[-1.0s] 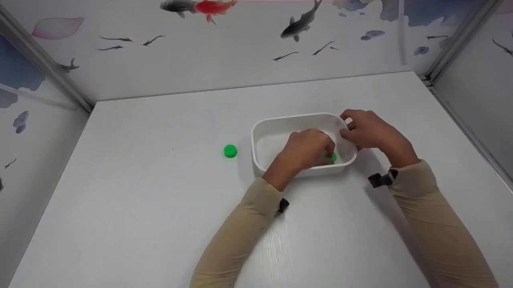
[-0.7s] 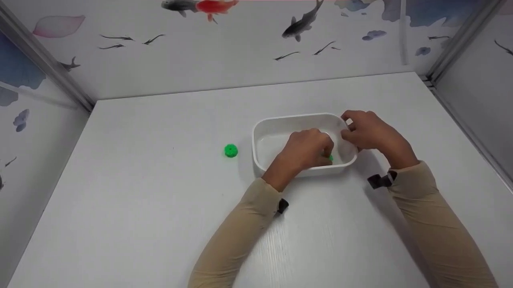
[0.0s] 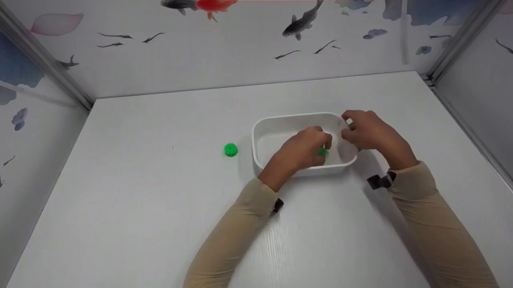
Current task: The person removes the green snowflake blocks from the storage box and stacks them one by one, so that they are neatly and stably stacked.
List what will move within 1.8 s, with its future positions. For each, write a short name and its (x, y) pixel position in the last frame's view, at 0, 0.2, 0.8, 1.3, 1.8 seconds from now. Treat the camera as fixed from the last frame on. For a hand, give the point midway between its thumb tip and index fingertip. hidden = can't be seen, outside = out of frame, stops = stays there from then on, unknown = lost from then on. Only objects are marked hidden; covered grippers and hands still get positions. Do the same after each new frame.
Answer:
green snowflake block: (322, 151) (315, 149) (269, 141) (232, 142) (229, 145)
left hand: (328, 154) (322, 151) (279, 145) (244, 144) (240, 147)

